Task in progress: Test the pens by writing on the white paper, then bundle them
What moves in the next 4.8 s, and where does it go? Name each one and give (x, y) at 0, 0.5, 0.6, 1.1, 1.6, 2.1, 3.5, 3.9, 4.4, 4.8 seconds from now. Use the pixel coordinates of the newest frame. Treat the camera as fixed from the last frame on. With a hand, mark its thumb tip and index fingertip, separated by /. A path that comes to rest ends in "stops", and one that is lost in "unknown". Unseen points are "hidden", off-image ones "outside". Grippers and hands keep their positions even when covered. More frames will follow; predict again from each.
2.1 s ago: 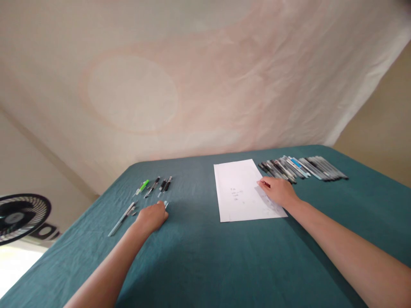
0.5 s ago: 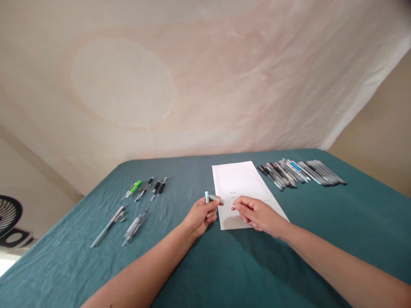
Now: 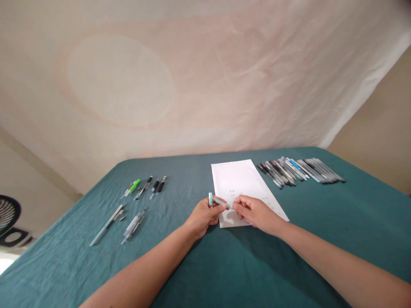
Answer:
light blue pen: (220, 203) (227, 206) (221, 201) (217, 197) (223, 205) (232, 190) (221, 195) (219, 200) stops
left hand: (227, 205)/(225, 205) (230, 207)/(229, 206) (224, 202)/(223, 201) (219, 198)/(218, 198) (228, 203)/(228, 203) (202, 187)/(201, 186) (215, 196)/(215, 189) (211, 193)/(212, 194) (214, 193)/(216, 190) (213, 193)/(215, 190)
right hand: (234, 205)/(236, 213) (240, 194)/(235, 201) (240, 196)/(237, 199) (238, 200)/(237, 199) (223, 219)/(225, 218) (242, 197)/(241, 194) (239, 201)/(234, 201) (233, 209)/(231, 207) (231, 214)/(229, 212) (231, 214)/(229, 213)

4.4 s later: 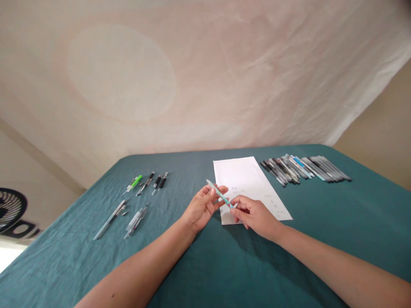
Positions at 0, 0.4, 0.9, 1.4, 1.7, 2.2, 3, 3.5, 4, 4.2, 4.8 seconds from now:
light blue pen: (221, 195) (221, 196) (223, 199) (223, 199) (225, 201) (224, 201) (227, 196) (267, 197) (272, 198) (271, 197) (265, 186)
left hand: (216, 190)/(218, 187) (215, 190)/(217, 187) (210, 187)/(213, 185) (211, 186)/(215, 184) (212, 187)/(216, 186) (211, 186)/(217, 185) (210, 185)/(214, 186) (233, 218)/(239, 215) (230, 213)/(237, 212) stops
right hand: (233, 211)/(231, 209) (233, 212)/(231, 210) (234, 212)/(232, 211) (234, 212)/(235, 211) (235, 215)/(237, 215) (234, 215)/(237, 218) (238, 205)/(239, 204) (264, 173)/(264, 179) (271, 173)/(275, 181) (267, 171)/(268, 179) (254, 186)/(255, 186)

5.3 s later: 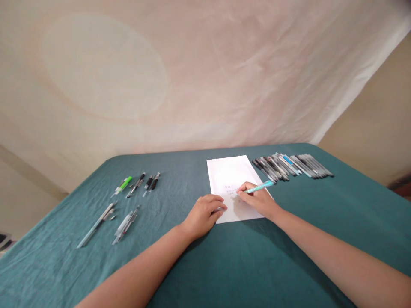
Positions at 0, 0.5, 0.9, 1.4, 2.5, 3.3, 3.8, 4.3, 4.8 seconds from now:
light blue pen: (256, 188) (253, 190) (253, 190) (254, 189) (255, 189) (256, 188) (257, 187) (258, 187) (261, 196)

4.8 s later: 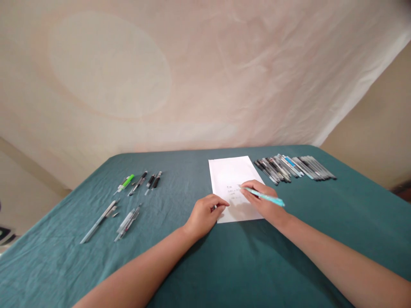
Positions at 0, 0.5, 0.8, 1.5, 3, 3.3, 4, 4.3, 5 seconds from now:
light blue pen: (263, 197) (222, 201) (218, 198) (222, 207) (261, 167) (263, 170) stops
white paper: (238, 188) (238, 188) (238, 188) (238, 188) (238, 188) (233, 191) (223, 198) (222, 201) (222, 201)
left hand: (227, 208)/(231, 207) (219, 196)/(221, 195) (214, 194)/(217, 192) (222, 200)/(224, 201) (230, 225)/(238, 213) unknown
right hand: (244, 193)/(240, 190) (232, 207)/(224, 195) (228, 222)/(220, 209) (227, 237)/(217, 227) (270, 176)/(269, 177) (270, 178)/(269, 174) (263, 179)/(258, 178) (254, 188)/(247, 187) (255, 188)/(247, 186)

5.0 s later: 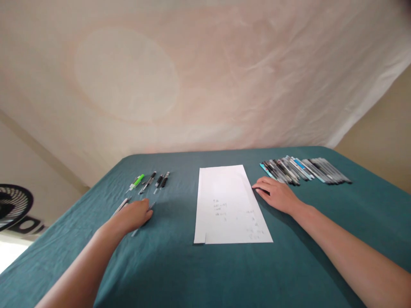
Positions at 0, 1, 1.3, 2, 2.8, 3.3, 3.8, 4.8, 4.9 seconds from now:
clear pen: (143, 217) (161, 212) (217, 208) (215, 208) (215, 210) (215, 211) (216, 212) (219, 216) (219, 216)
black ink refill: hidden hidden (223, 200) (233, 194) (228, 200) (229, 200) (228, 199) (232, 196) (232, 195)
left hand: (153, 211)/(149, 212) (170, 205)/(167, 209) (224, 195)/(222, 201) (224, 190)/(222, 192) (216, 183)/(218, 186) (216, 183)/(217, 186) (217, 183)/(218, 186) (224, 190)/(221, 187) (222, 195)/(215, 193)
right hand: (261, 190)/(253, 188) (261, 189)/(253, 188) (259, 187)/(253, 187) (237, 207)/(240, 214) (235, 210)/(236, 216) (236, 210)/(237, 216) (236, 210)/(237, 216) (233, 207)/(233, 210) (234, 205)/(234, 209)

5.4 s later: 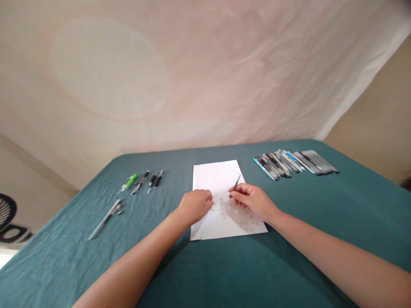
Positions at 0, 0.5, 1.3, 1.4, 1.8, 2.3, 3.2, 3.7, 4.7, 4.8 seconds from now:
clear pen: (211, 205) (217, 204) (218, 197) (216, 193) (217, 196) (226, 191) (226, 197) (223, 199) (219, 188) (219, 188)
black ink refill: (236, 185) (244, 177) (222, 184) (218, 180) (222, 184) (227, 190) hidden hidden hidden hidden
left hand: (215, 203)/(213, 204) (223, 204)/(227, 205) (222, 197)/(226, 199) (219, 193)/(224, 195) (220, 197)/(221, 202) (222, 204)/(226, 206) (223, 205)/(228, 209) (221, 203)/(226, 209) (212, 185)/(212, 185) (213, 185)/(212, 184)
right hand: (232, 193)/(230, 195) (240, 185)/(236, 184) (235, 195)/(232, 190) (235, 198)/(234, 194) (239, 188)/(236, 184) (254, 170)/(250, 166) (244, 180)/(239, 177) (240, 188)/(236, 184) (236, 193)/(235, 194) (236, 194)/(234, 192)

